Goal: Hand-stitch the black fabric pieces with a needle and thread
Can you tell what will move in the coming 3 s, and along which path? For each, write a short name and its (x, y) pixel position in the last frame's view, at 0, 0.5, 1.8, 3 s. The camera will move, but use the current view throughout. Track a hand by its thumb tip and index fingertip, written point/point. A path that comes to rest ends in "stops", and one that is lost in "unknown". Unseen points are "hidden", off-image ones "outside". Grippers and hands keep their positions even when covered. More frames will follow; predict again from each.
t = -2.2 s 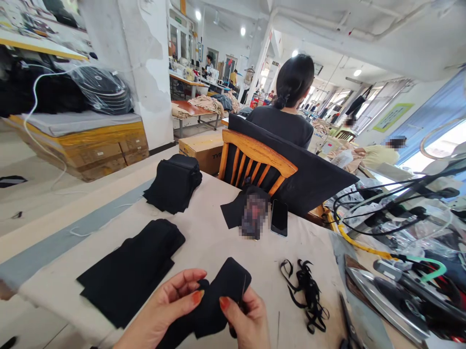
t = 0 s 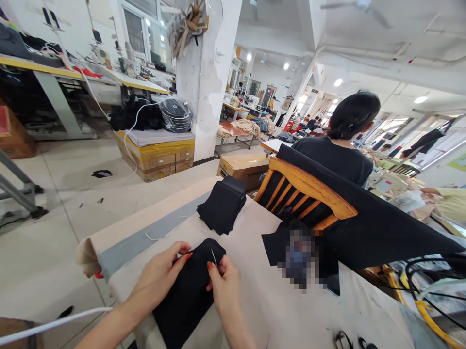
metal sewing needle: (215, 259) (222, 261) hidden (230, 249)
left hand: (189, 254)/(190, 254) (196, 265)/(212, 254) (196, 266)/(211, 255) (210, 292)/(221, 262)
right hand: (208, 263)/(209, 271) (215, 264)/(216, 267) (207, 279)/(205, 261) (232, 251)/(228, 262)

